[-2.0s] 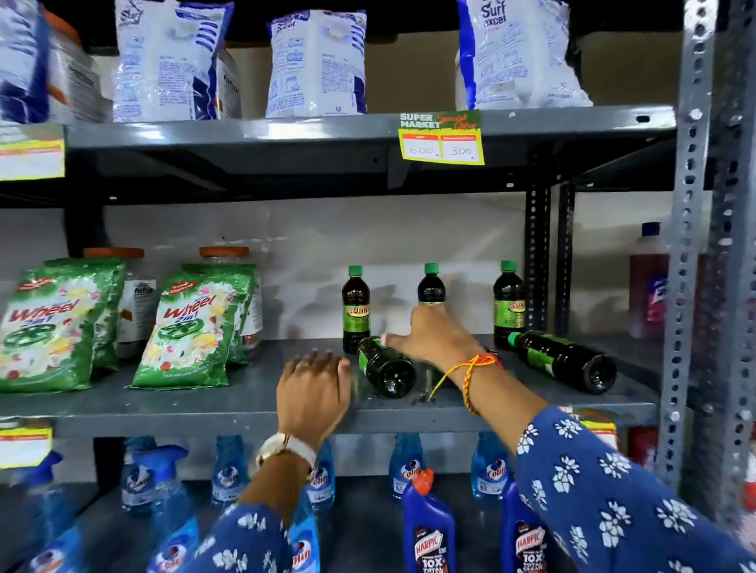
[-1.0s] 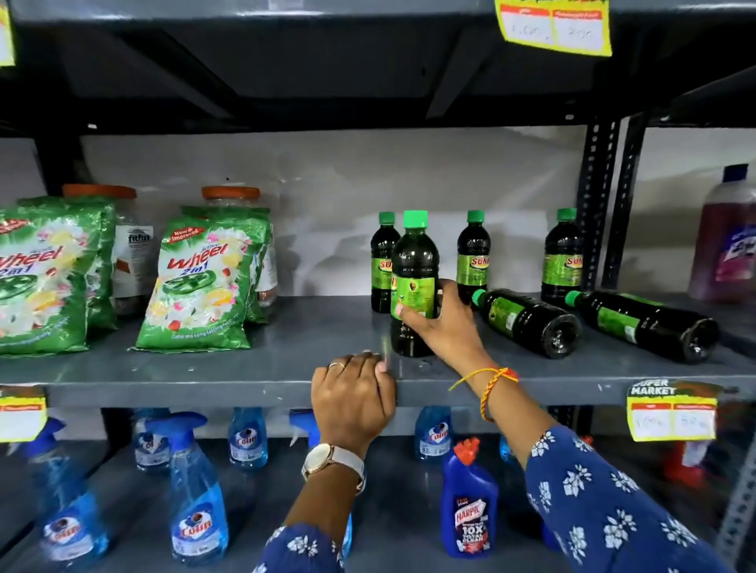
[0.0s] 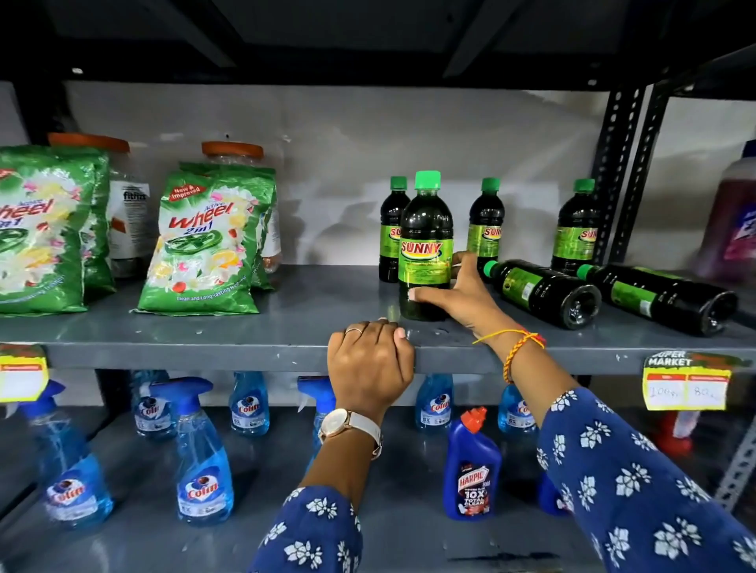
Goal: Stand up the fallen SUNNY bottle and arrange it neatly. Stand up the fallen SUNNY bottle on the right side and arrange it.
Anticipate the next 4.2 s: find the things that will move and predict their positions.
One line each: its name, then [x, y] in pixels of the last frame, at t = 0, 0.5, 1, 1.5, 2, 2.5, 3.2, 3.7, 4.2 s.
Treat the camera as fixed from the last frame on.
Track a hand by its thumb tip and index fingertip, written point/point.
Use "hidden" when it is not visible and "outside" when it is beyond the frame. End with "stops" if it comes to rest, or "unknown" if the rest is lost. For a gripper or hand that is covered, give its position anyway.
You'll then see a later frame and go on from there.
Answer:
dark SUNNY bottle with green cap: [542, 293] [542, 293] [542, 293] [542, 293] [532, 280] [530, 252] stops
left hand: [391, 324]/[389, 333] [393, 326]/[388, 338] [393, 327]/[387, 340] [395, 327]/[390, 331] [534, 323]/[518, 342] [522, 327]/[511, 343] [518, 327]/[507, 342] stops
right hand: [410, 293]/[444, 263] [413, 294]/[426, 269] [419, 310]/[430, 276] [414, 310]/[434, 277] [542, 294]/[549, 278] [530, 257]/[532, 254] [506, 276]/[541, 258] [521, 275]/[556, 262] [517, 275]/[535, 262]

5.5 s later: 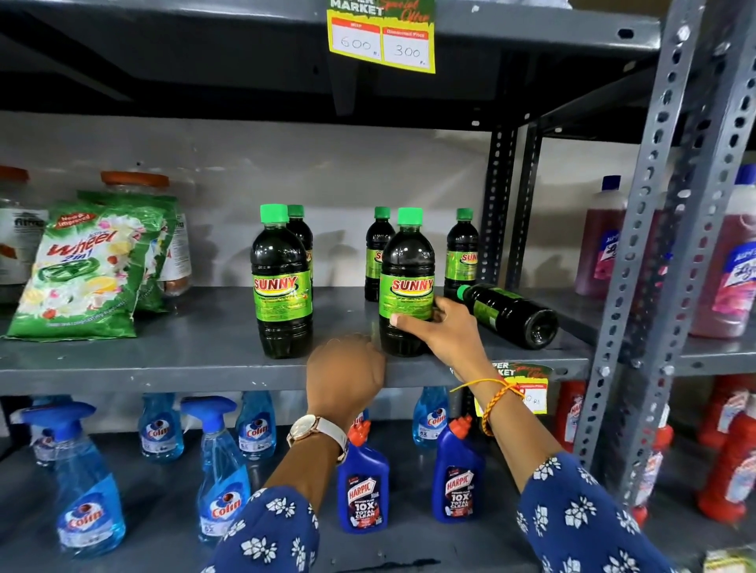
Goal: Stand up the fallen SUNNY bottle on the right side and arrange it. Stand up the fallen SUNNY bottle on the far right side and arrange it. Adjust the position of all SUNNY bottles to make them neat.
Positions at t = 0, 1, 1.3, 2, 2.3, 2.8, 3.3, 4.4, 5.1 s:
dark SUNNY bottle with green cap: [508, 314] [494, 312] [485, 303] [497, 274] [495, 274] [496, 274] [496, 275] [518, 284] [521, 285]
left hand: [367, 345]/[362, 365] [438, 354]/[429, 341] [512, 346]/[494, 359] [490, 334]/[480, 366] [493, 334]/[470, 356] [492, 337]/[475, 345] [492, 337]/[474, 345] [490, 332]/[471, 338] [313, 320]/[251, 292]
right hand: [391, 320]/[404, 306] [484, 279]/[503, 280] [498, 306]/[501, 293] [475, 292]/[499, 276] [487, 295]/[509, 277] [492, 297]/[510, 278] [489, 299]/[509, 280] [513, 315]/[525, 294] [378, 317]/[405, 291]

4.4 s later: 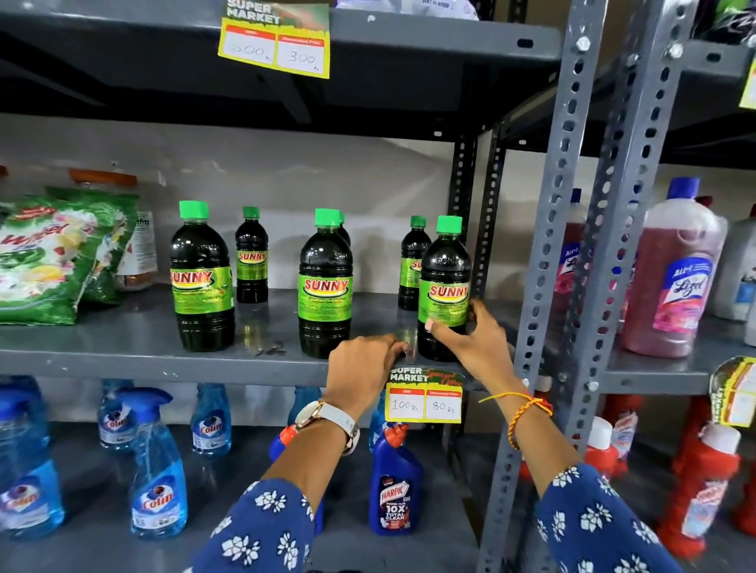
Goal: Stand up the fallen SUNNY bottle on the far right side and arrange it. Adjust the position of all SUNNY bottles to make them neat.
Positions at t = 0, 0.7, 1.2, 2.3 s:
left hand: [406, 337]/[394, 343] [228, 316]/[177, 286] [228, 315]/[185, 307] [353, 323]/[324, 305]
right hand: [430, 321]/[448, 301] [289, 315]/[322, 291] [291, 326]/[312, 305] [423, 345]/[426, 318]

